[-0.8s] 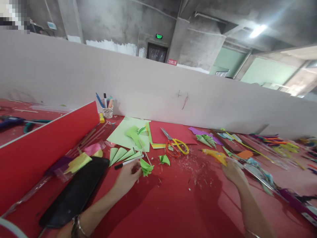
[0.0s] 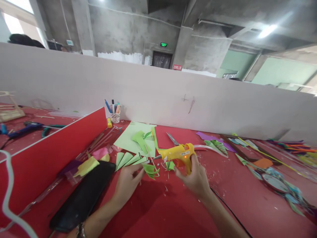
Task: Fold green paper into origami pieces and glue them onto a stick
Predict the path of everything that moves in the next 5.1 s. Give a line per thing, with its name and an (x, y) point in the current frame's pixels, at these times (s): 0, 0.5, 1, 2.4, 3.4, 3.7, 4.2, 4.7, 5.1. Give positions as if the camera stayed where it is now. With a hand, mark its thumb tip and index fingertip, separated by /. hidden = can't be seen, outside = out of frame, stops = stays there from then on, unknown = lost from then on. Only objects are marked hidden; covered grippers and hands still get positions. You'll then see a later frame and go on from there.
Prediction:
yellow hot glue gun: (179, 153) (175, 157) (174, 158) (175, 157) (176, 158) (179, 157) (174, 160) (172, 162) (171, 164)
left hand: (144, 169)/(144, 178) (145, 172)/(141, 184) (146, 173)/(146, 185) (146, 173)/(147, 184) (145, 172)/(145, 182) (146, 169)/(144, 179) (146, 168)/(145, 179) (147, 165)/(148, 176) (152, 171)/(148, 175)
right hand: (177, 166)/(184, 155) (175, 170)/(179, 163) (175, 170)/(178, 162) (178, 167)/(180, 164) (179, 169)/(181, 165) (177, 170)/(184, 163) (174, 171)/(182, 165) (175, 171)/(180, 164) (173, 172)/(179, 167)

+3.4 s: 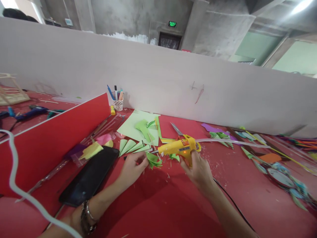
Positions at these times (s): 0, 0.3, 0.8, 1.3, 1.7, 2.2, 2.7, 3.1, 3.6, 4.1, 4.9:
yellow hot glue gun: (180, 147) (184, 146) (179, 149) (177, 150) (175, 152) (176, 149) (178, 146) (184, 143) (189, 140) (192, 139) (192, 140)
green folded paper origami piece: (154, 160) (152, 158) (154, 158) (153, 155) (150, 154) (151, 153) (157, 160) (157, 160) (157, 160) (156, 162) (154, 147)
left hand: (148, 159)/(147, 168) (148, 156)/(146, 165) (149, 155)/(147, 166) (149, 152)/(150, 163) (154, 158)/(150, 162) (154, 158)/(150, 165) (161, 170)/(153, 184) (152, 159)/(152, 164) (159, 154)/(160, 152) (159, 159)/(161, 161) (152, 146)/(153, 145)
right hand: (181, 158)/(185, 154) (180, 159)/(187, 152) (177, 160)/(185, 155) (177, 160)/(184, 154) (176, 161)/(182, 156) (174, 160)/(182, 155) (174, 158)/(182, 153) (178, 155)/(187, 147) (184, 150)/(193, 146) stops

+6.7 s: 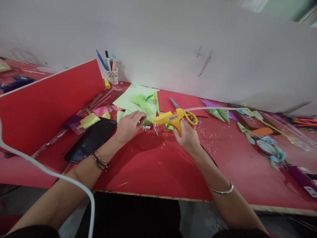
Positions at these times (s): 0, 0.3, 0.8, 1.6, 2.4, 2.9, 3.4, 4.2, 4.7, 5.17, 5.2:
yellow hot glue gun: (172, 118) (173, 118) (175, 117) (176, 116) (171, 118) (170, 119) (171, 118) (228, 116) (226, 122) stops
right hand: (175, 129)/(176, 120) (176, 129)/(176, 120) (177, 127)/(178, 118) (178, 126)/(181, 118) (168, 131)/(175, 121) (170, 131)/(173, 122) (172, 129)/(175, 122) (226, 123)/(227, 123) (223, 128)/(229, 127) (220, 127)/(231, 128) (220, 128)/(232, 129)

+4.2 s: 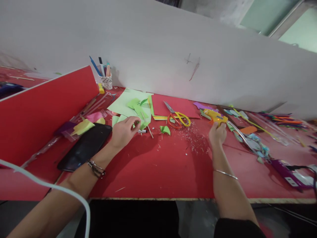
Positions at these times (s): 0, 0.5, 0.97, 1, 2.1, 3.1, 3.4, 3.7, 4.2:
yellow hot glue gun: (217, 118) (216, 123) stops
green folded paper origami piece: (141, 126) (143, 124) (143, 124) (143, 124) (148, 133) (147, 130) (147, 129) (146, 130) hidden
left hand: (138, 124)/(139, 122) (139, 124)/(135, 125) (138, 125)/(136, 125) (138, 125)/(136, 125) (146, 134)/(144, 135) (146, 132)/(144, 129) (145, 131)/(139, 135) (143, 130)/(139, 138) (142, 132)/(137, 139)
right hand: (216, 124)/(217, 124) (214, 129)/(219, 127) (211, 128)/(221, 128) (211, 128)/(222, 129) (151, 130)/(149, 132) (151, 126)/(149, 130) (149, 125)/(148, 128) (147, 123)/(148, 129) (144, 123)/(143, 128)

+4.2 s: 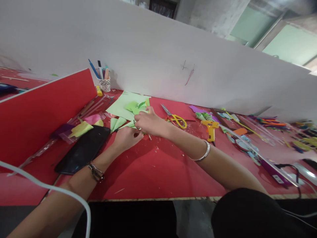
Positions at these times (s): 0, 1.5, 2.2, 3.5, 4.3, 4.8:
left hand: (140, 134)/(135, 140) (142, 136)/(138, 142) (144, 143)/(140, 145) (144, 135)/(144, 132) (145, 137)/(144, 137) (145, 137)/(145, 136)
right hand: (143, 125)/(141, 130) (152, 142)/(152, 136) (149, 143)/(151, 146) (149, 141)/(152, 142) (151, 138)/(150, 137) (151, 137)/(150, 138)

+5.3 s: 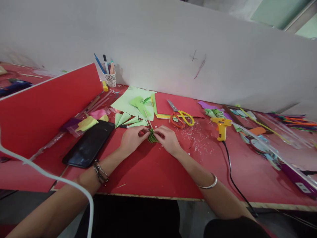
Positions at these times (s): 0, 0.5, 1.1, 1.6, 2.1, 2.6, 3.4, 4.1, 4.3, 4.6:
green folded paper origami piece: (151, 136) (152, 136) (151, 136) (151, 134) (149, 134) (145, 135) (145, 135) (147, 135) (147, 135) (145, 135)
left hand: (149, 133)/(149, 133) (150, 134)/(150, 134) (151, 134)/(149, 133) (148, 134)/(149, 133) (142, 134)/(146, 133) (140, 132)/(143, 132) (140, 132)/(142, 132) (142, 134)/(146, 133) (141, 133)/(144, 133) (142, 133)/(140, 134)
right hand: (155, 134)/(153, 134) (154, 134)/(152, 134) (154, 134)/(154, 134) (155, 136)/(155, 138) (157, 137)/(155, 137) (156, 139)/(154, 138) (162, 130)/(161, 131) (155, 139)/(155, 140) (158, 136)/(158, 136) (158, 134)/(158, 136)

